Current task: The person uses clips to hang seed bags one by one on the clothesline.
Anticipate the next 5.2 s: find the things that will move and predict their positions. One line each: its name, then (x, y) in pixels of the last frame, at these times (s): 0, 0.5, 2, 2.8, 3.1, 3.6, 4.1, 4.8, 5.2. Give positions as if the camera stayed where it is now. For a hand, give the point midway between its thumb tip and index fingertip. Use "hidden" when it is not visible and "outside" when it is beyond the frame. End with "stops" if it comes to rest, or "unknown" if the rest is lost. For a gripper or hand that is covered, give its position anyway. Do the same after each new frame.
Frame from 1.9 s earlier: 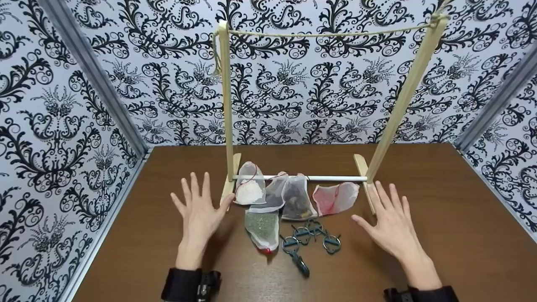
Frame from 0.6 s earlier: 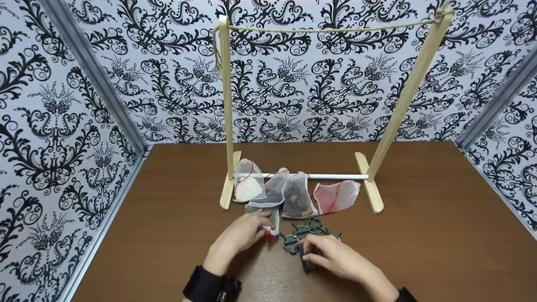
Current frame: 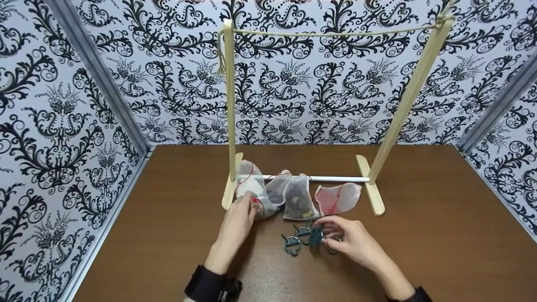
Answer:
mesh bag of green seeds: (264, 208) (266, 212) (263, 91) (269, 68) (266, 72) (264, 78) (268, 89) (271, 94) (271, 94)
dark green ring clip: (315, 236) (323, 228) (296, 64) (284, 35) (278, 43) (275, 48) (274, 57) stops
left hand: (258, 205) (260, 201) (257, 73) (260, 46) (259, 49) (257, 57) (262, 70) (262, 95) (268, 167)
right hand: (320, 234) (329, 226) (312, 63) (295, 31) (288, 37) (282, 43) (277, 52) (287, 174) (301, 237)

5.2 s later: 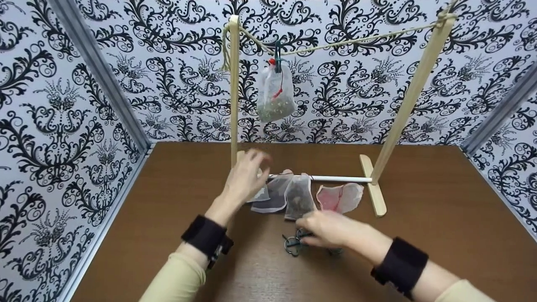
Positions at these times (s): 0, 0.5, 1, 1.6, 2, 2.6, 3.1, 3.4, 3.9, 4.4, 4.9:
mesh bag of white seeds: (260, 193) (252, 181) (255, 196) (257, 202) (258, 204) (265, 191) (277, 181) (288, 149) (303, 108) (296, 93) (297, 92)
dark green ring clip: (292, 244) (288, 241) (294, 239) (300, 242) (300, 230) (303, 226) (306, 200) (313, 163) (328, 90) (317, 46) (311, 50)
left hand: (270, 167) (260, 201) (249, 196) (249, 197) (255, 188) (260, 180) (273, 165) (285, 133) (303, 83) (290, 63) (292, 58)
right hand: (303, 238) (289, 246) (294, 245) (295, 233) (300, 223) (306, 214) (316, 197) (325, 163) (348, 91) (333, 45) (321, 47)

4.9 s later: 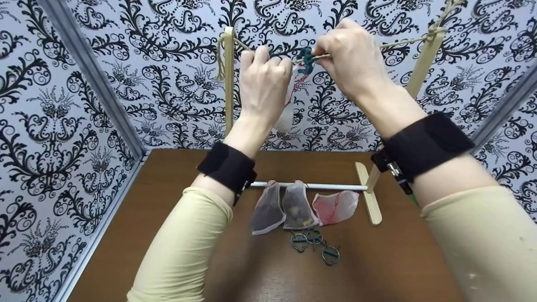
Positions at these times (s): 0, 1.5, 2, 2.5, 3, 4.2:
mesh bag of fine dark seeds: (268, 211) (268, 211) (268, 211) (264, 221) (262, 222) (265, 207)
dark green ring clip: (300, 242) (300, 242) (298, 242) (294, 252) (298, 252) (302, 245)
left hand: (286, 69) (276, 161) (267, 208) (262, 212) (261, 204) (266, 194)
right hand: (315, 59) (310, 176) (299, 243) (296, 262) (295, 249) (303, 245)

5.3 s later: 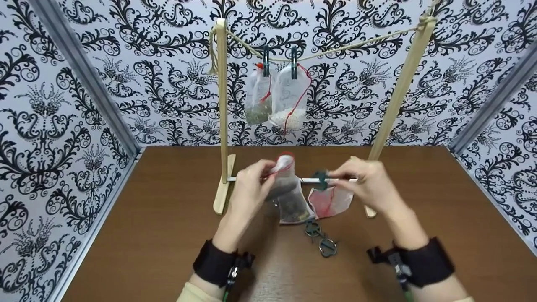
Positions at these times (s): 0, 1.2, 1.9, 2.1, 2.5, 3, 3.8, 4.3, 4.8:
mesh bag of fine dark seeds: (283, 178) (319, 91) (317, 88) (315, 86) (315, 89) (314, 91) (319, 96) stops
dark green ring clip: (321, 180) (353, 41) (335, 52) (334, 54) (331, 55) (332, 61) stops
left hand: (276, 171) (300, 71) (306, 61) (305, 58) (305, 60) (302, 66) (306, 134) (296, 189) (291, 197)
right hand: (332, 182) (364, 37) (343, 48) (343, 48) (337, 53) (339, 59) (348, 70) (322, 181) (315, 234)

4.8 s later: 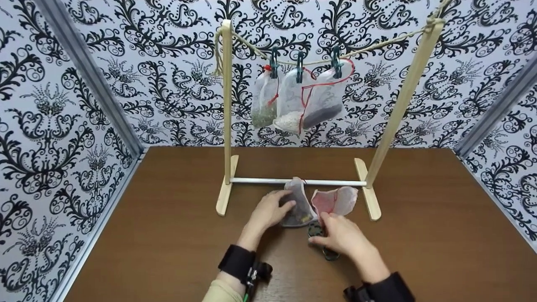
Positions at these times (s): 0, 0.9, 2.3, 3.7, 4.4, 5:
mesh bag of large mixed seeds: (299, 206) (298, 212) (292, 211) (291, 212) (296, 202) (329, 172)
dark green ring clip: (315, 230) (314, 236) (316, 228) (316, 233) (333, 204) (360, 158)
left hand: (295, 199) (290, 201) (286, 203) (287, 203) (294, 187) (325, 157)
right hand: (318, 237) (323, 237) (326, 230) (322, 232) (344, 205) (372, 161)

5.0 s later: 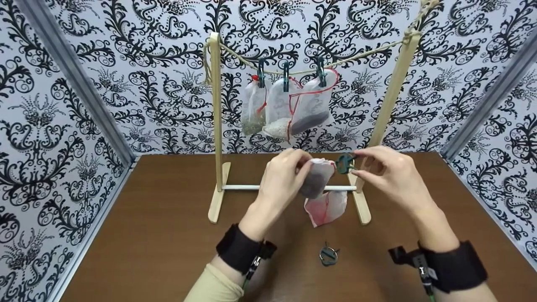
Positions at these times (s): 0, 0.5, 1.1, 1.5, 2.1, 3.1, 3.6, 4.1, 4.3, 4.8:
mesh bag of large mixed seeds: (316, 178) (323, 148) (347, 102) (344, 96) (342, 97) (349, 109) (334, 109) stops
mesh bag of pink seeds: (326, 208) (326, 208) (326, 208) (326, 208) (326, 208) (326, 208) (326, 208) (331, 207) (327, 208) (302, 221)
dark green ring clip: (345, 164) (357, 126) (378, 54) (369, 53) (361, 62) (349, 72) stops
left hand: (313, 163) (323, 132) (339, 75) (336, 68) (345, 66) (346, 86) (330, 172) (320, 212) (312, 218) (298, 214)
right hand: (358, 166) (376, 127) (393, 57) (384, 50) (369, 60) (374, 59) (351, 169) (330, 243) (324, 245) (327, 249)

